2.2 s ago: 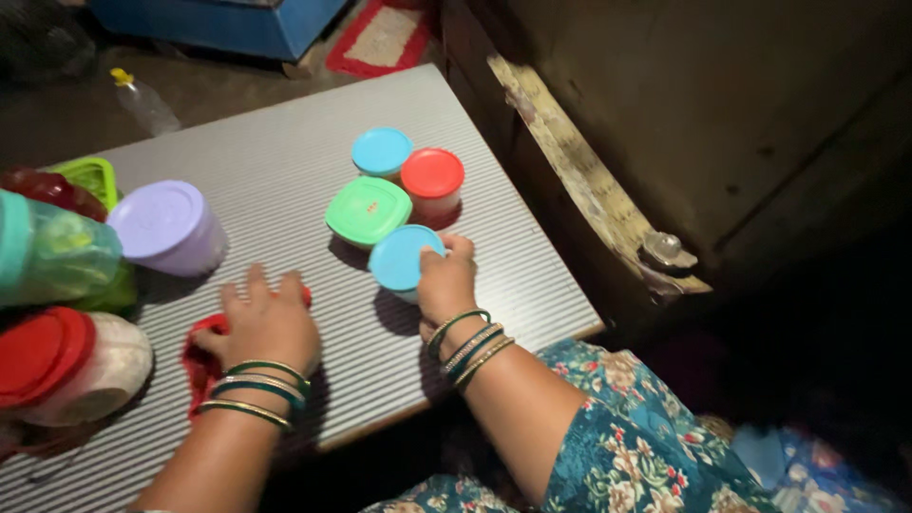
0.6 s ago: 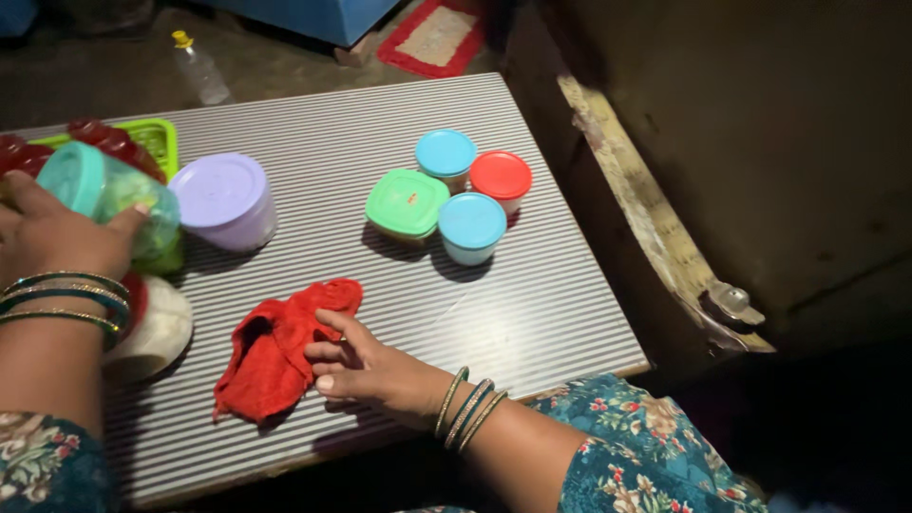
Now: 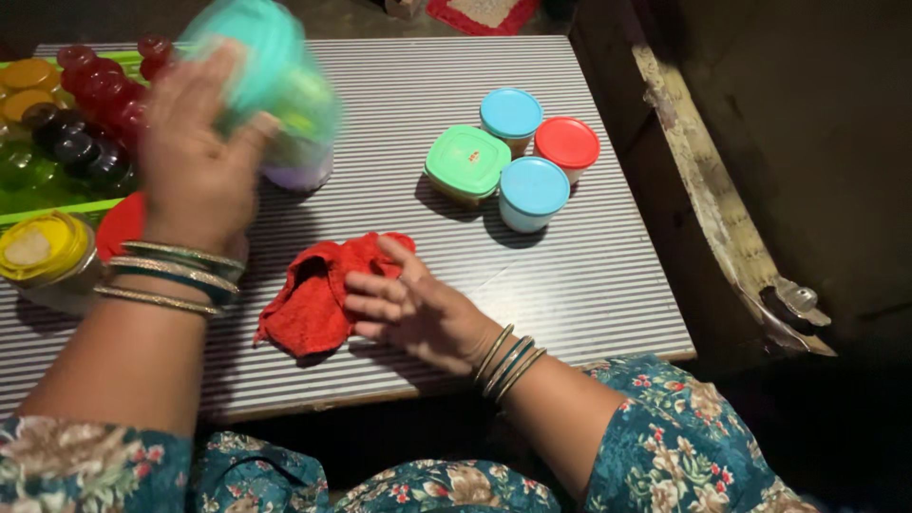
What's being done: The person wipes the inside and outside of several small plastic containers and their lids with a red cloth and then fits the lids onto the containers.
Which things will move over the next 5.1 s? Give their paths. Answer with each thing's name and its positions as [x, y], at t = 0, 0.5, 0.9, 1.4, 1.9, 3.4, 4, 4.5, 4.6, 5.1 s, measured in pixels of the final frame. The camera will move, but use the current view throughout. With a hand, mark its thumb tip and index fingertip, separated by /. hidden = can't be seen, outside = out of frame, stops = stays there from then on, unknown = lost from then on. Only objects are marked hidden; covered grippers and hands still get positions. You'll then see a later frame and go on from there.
red cloth: [321, 295] [321, 295] [322, 305] [358, 280] [412, 312] [353, 237] [407, 228] [438, 281] [432, 287] [431, 261]
large teal-lidded container: [264, 86] [431, 245] [399, 287] [399, 311] [383, 290] [397, 289] [437, 270] [412, 257] [411, 257] [449, 285]
left hand: [270, 130]/[235, 61] [396, 278]/[413, 208] [327, 305]/[327, 261] [358, 275]/[346, 222] [426, 315]/[445, 263] [338, 205]/[322, 179] [424, 244]/[404, 203] [436, 306]/[441, 289] [432, 311]/[442, 290] [442, 266]/[446, 235]
right hand: [407, 277]/[376, 243] [461, 226]/[428, 224] [422, 269]/[406, 252] [430, 293]/[425, 275] [434, 308]/[429, 279] [428, 280]/[437, 251] [397, 322]/[463, 220] [413, 321]/[471, 215] [412, 323]/[475, 215] [412, 322]/[450, 227]

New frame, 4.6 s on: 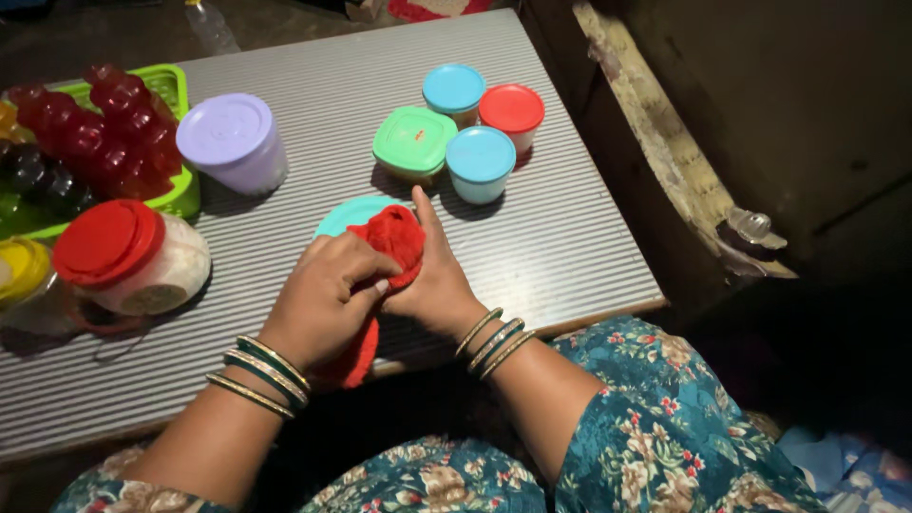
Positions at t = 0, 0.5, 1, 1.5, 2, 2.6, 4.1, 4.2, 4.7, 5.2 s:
red cloth: [382, 264] [379, 239] [376, 273] [311, 243] [335, 228] [352, 212] [341, 251] [346, 246] [363, 229] [380, 249]
large teal-lidded container: [353, 235] [392, 258] [364, 241] [370, 249] [376, 252] [385, 247] [371, 249] [372, 247] [381, 261] [367, 235]
left hand: [386, 288]/[395, 267] [394, 243]/[395, 213] [371, 288]/[392, 261] [300, 278]/[331, 240] [355, 281]/[376, 237] [366, 248]/[385, 217] [328, 312]/[374, 266] [335, 307]/[378, 261] [363, 293]/[399, 243] [395, 291]/[387, 278]
right hand: [373, 304]/[424, 190] [370, 302]/[398, 205] [368, 307]/[404, 203] [357, 313]/[408, 206] [359, 315]/[409, 209] [372, 303]/[410, 207] [362, 315]/[408, 208] stops

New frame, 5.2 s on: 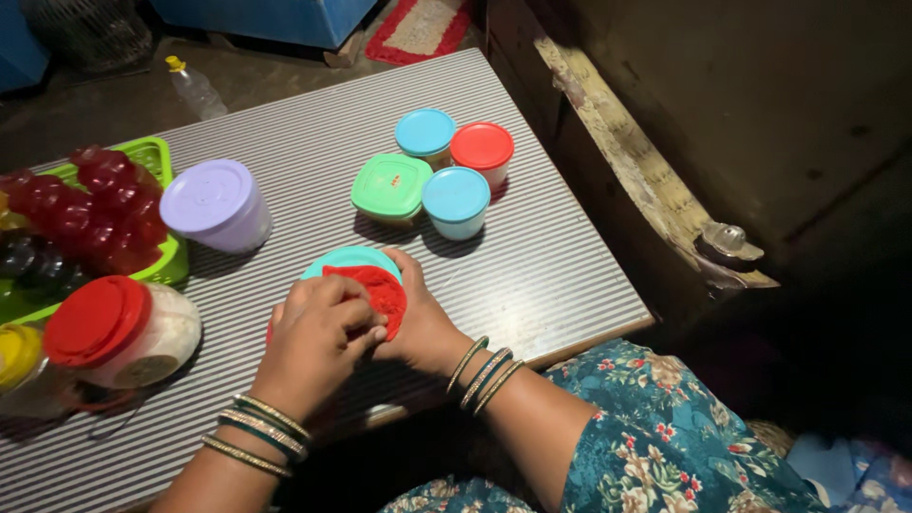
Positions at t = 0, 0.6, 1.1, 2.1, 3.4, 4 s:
red cloth: [365, 295] [367, 289] [369, 301] [381, 299] [374, 289] [179, 338]
large teal-lidded container: [352, 282] [340, 271] [356, 281] [373, 278] [370, 306] [355, 302]
left hand: [383, 335]/[374, 323] [362, 335]/[377, 317] [375, 337]/[377, 310] [383, 321]/[376, 296] [383, 284]/[369, 270] [313, 300]/[311, 292]

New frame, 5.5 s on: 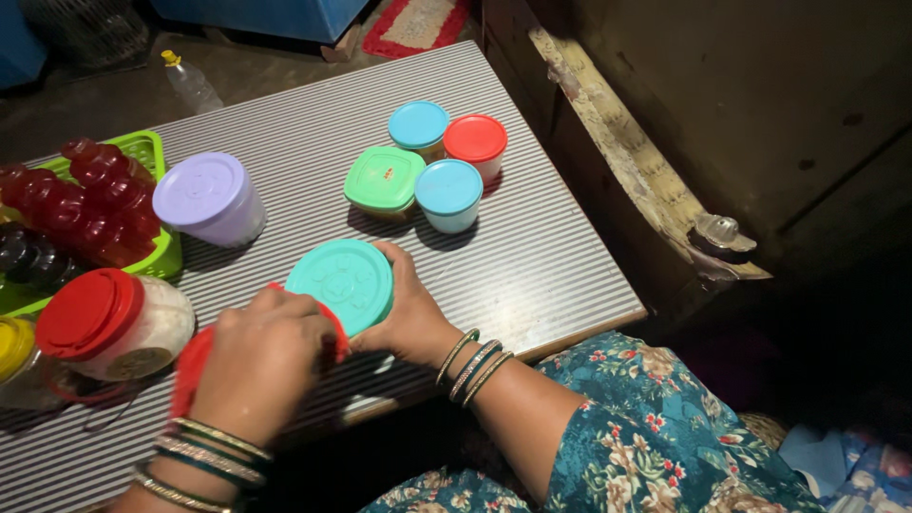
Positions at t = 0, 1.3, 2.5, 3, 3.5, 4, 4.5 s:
red cloth: [264, 339] [303, 323] [271, 294] [301, 332] [362, 311] [360, 317] [355, 317]
large teal-lidded container: [341, 291] [343, 289] [339, 291] [339, 291] [350, 274] stops
left hand: [319, 346]/[330, 345] [313, 342]/[326, 337] [258, 319]/[282, 298] [292, 353]/[313, 329] [353, 311]/[378, 291] [354, 316]/[379, 299] [342, 313]/[372, 300]

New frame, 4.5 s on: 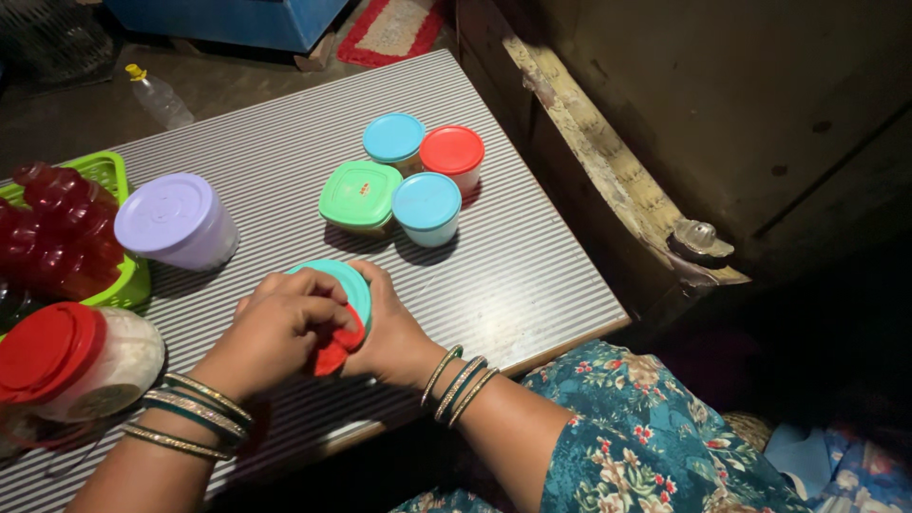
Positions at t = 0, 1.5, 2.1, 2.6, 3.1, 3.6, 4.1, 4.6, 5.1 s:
red cloth: [333, 342] [319, 313] [316, 305] [321, 303] [289, 315] [333, 308] [311, 298] [286, 295] [301, 321]
large teal-lidded container: [329, 296] [329, 319] [330, 319] [329, 320] [337, 317] [314, 303] [330, 319] [321, 318] [336, 308]
left hand: [319, 339]/[351, 323] [350, 278]/[316, 283] [338, 272]/[306, 268] [350, 273]/[285, 251] [343, 281]/[321, 271] [366, 303]/[358, 284] [319, 286]/[313, 281] [284, 285]/[281, 277] [347, 305]/[343, 291]
right hand: [330, 373]/[349, 264] [325, 378]/[348, 259] [324, 380]/[350, 260] [326, 379]/[350, 259] [329, 371]/[348, 265] [335, 351]/[349, 259] [326, 381]/[348, 263] [324, 382]/[349, 263] [333, 359]/[351, 262]

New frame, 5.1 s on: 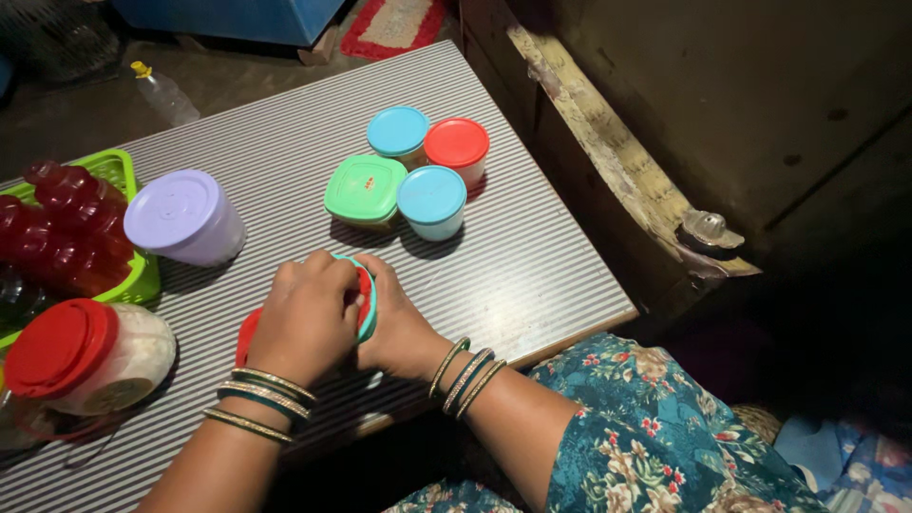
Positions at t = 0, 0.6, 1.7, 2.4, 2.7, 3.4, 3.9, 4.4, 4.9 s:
red cloth: [306, 316] [263, 351] [274, 370] [337, 377] [360, 364] [380, 355] [240, 253] [186, 235] [228, 264]
large teal-lidded container: [342, 304] [325, 299] [320, 293] [369, 246] [390, 261] [413, 232] [410, 241] stops
small blue-lidded container: [432, 202] [432, 202] [432, 202] [432, 202] [432, 202] [442, 172] stops
small red-lidded container: [457, 150] [457, 150] [457, 150] [457, 150] [457, 150] [467, 126] stops
lavender container: [184, 218] [184, 218] [184, 218] [184, 218] [184, 218] [184, 218] [178, 204] [195, 209] [246, 251]
left hand: [353, 300]/[348, 286] [235, 275]/[233, 263] [264, 270]/[294, 263] [339, 306]/[350, 302] [357, 307]/[379, 307] [377, 291]/[381, 267] [215, 211]/[217, 195] [198, 224]/[190, 229] [256, 299]/[244, 284]
right hand: [339, 354]/[356, 257] [326, 360]/[354, 266] [352, 311]/[363, 253] [354, 289]/[408, 228] [373, 306]/[417, 248] [397, 275]/[429, 227] [343, 332]/[328, 285] [331, 349]/[314, 302] [328, 347]/[324, 294]

